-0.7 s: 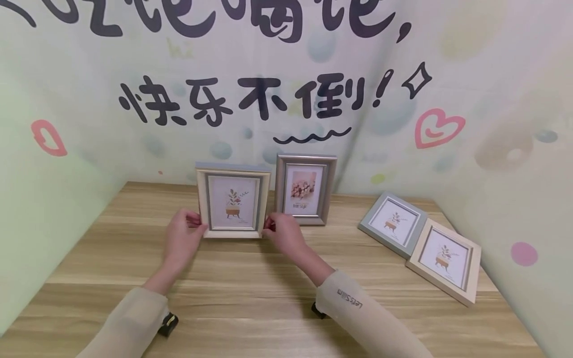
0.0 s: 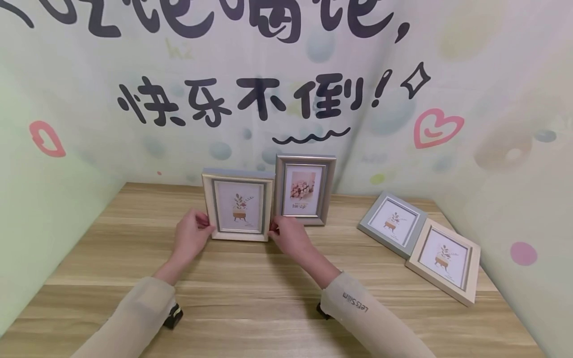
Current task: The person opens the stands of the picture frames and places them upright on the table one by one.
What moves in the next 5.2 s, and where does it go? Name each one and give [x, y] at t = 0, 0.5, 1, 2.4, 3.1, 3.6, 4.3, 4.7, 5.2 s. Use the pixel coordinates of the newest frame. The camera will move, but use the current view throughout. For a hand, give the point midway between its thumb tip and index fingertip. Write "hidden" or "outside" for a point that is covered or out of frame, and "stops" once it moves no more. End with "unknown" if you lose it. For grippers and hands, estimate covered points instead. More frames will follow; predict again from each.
cream picture frame with grey sides: [239, 207] [243, 207] [237, 208] [236, 212] [230, 206] [230, 206] [227, 204] [221, 202] [221, 202]
left hand: [209, 223] [213, 223] [213, 225] [201, 232] [198, 230] [199, 222] [206, 215] [207, 215] [212, 219]
right hand: [269, 234] [268, 224] [235, 191] [225, 206] [218, 200] [216, 200] [219, 197] stops

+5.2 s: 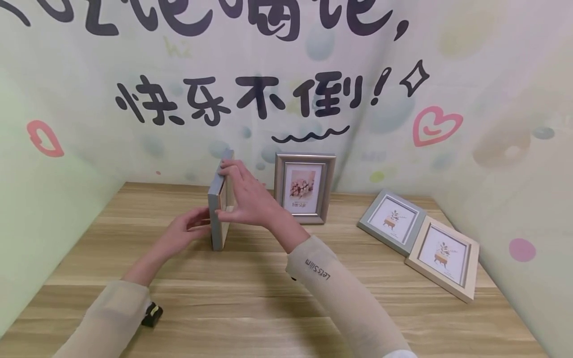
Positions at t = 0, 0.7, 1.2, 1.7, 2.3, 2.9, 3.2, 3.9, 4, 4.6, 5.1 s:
left hand: [212, 218] [213, 219] [205, 218] [200, 215] [197, 216] [212, 240] stops
right hand: [218, 192] [219, 192] [219, 192] [219, 192] [219, 193] [219, 193] [219, 192] [219, 192] [219, 192] [228, 176] [240, 184]

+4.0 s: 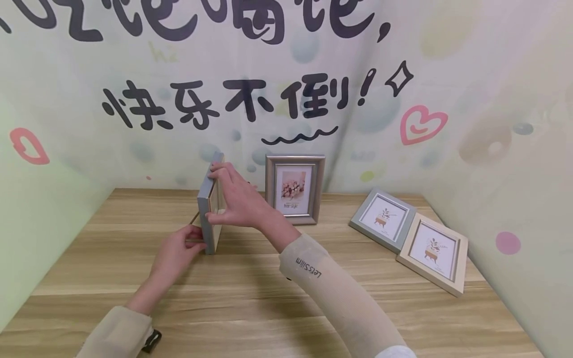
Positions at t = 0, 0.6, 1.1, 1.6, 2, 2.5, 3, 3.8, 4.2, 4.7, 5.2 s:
cream picture frame with grey sides: [211, 204] [212, 204] [214, 204] [213, 204] [210, 206] [210, 204] [204, 196] [217, 190] stops
left hand: [205, 240] [204, 241] [204, 241] [200, 238] [204, 242] [209, 238] [187, 214] [190, 189] [195, 192] [200, 193] [197, 187]
right hand: [208, 195] [217, 179] [230, 186] [222, 189] [220, 190] [223, 189] [227, 189] [241, 191] [241, 194] [242, 196] [245, 200]

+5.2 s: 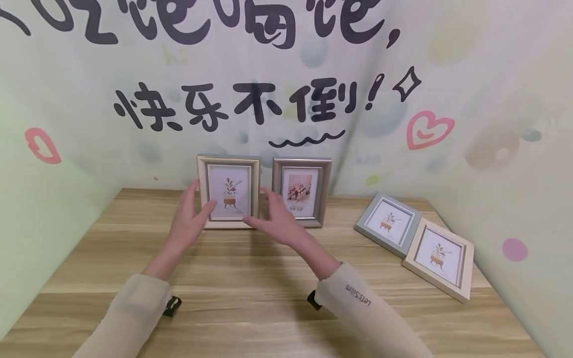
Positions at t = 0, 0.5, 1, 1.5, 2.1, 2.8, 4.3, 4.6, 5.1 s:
light wood picture frame: [439, 257] [439, 257] [439, 257] [439, 257] [439, 257] [439, 257] [442, 255] [447, 255] [451, 260]
left hand: [206, 188] [237, 190] [277, 206] [327, 229] [365, 244] [396, 256] [409, 269] [414, 264] [416, 266]
right hand: [253, 202] [285, 206] [337, 215] [382, 230] [426, 251] [451, 269] [467, 283] [474, 277] [486, 288]

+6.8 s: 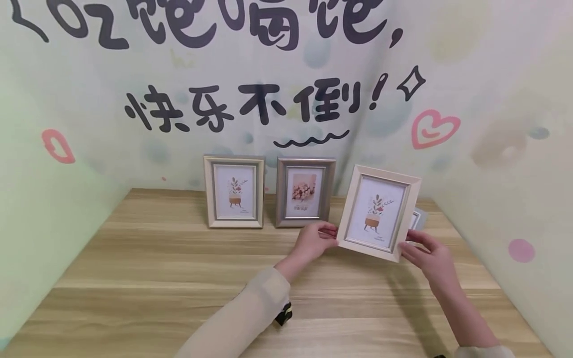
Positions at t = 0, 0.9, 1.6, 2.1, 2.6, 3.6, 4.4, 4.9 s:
light wood picture frame: [377, 213] [355, 217] [347, 225] [346, 227] [347, 227] [348, 228] [350, 234] [349, 239]
left hand: [337, 237] [321, 233] [311, 236] [313, 238] [313, 237] [313, 238] [317, 257] [318, 265]
right hand: [400, 239] [376, 239] [367, 244] [367, 244] [403, 209] [338, 215] [341, 226] [343, 229]

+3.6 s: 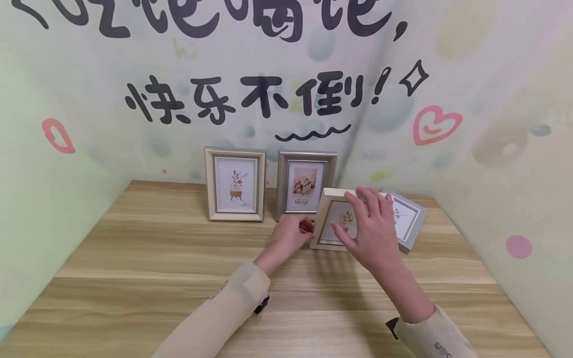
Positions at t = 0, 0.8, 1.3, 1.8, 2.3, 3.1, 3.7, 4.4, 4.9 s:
light wood picture frame: [349, 223] [351, 228] [350, 233] [350, 237] [347, 239] [345, 239] [345, 239] [338, 237] [335, 232]
left hand: [314, 233] [318, 251] [318, 259] [323, 243] [338, 240] [332, 237] [326, 239] [311, 264] [307, 261]
right hand: [339, 209] [343, 219] [345, 222] [346, 228] [351, 234] [350, 234] [348, 233] [337, 229] [327, 222]

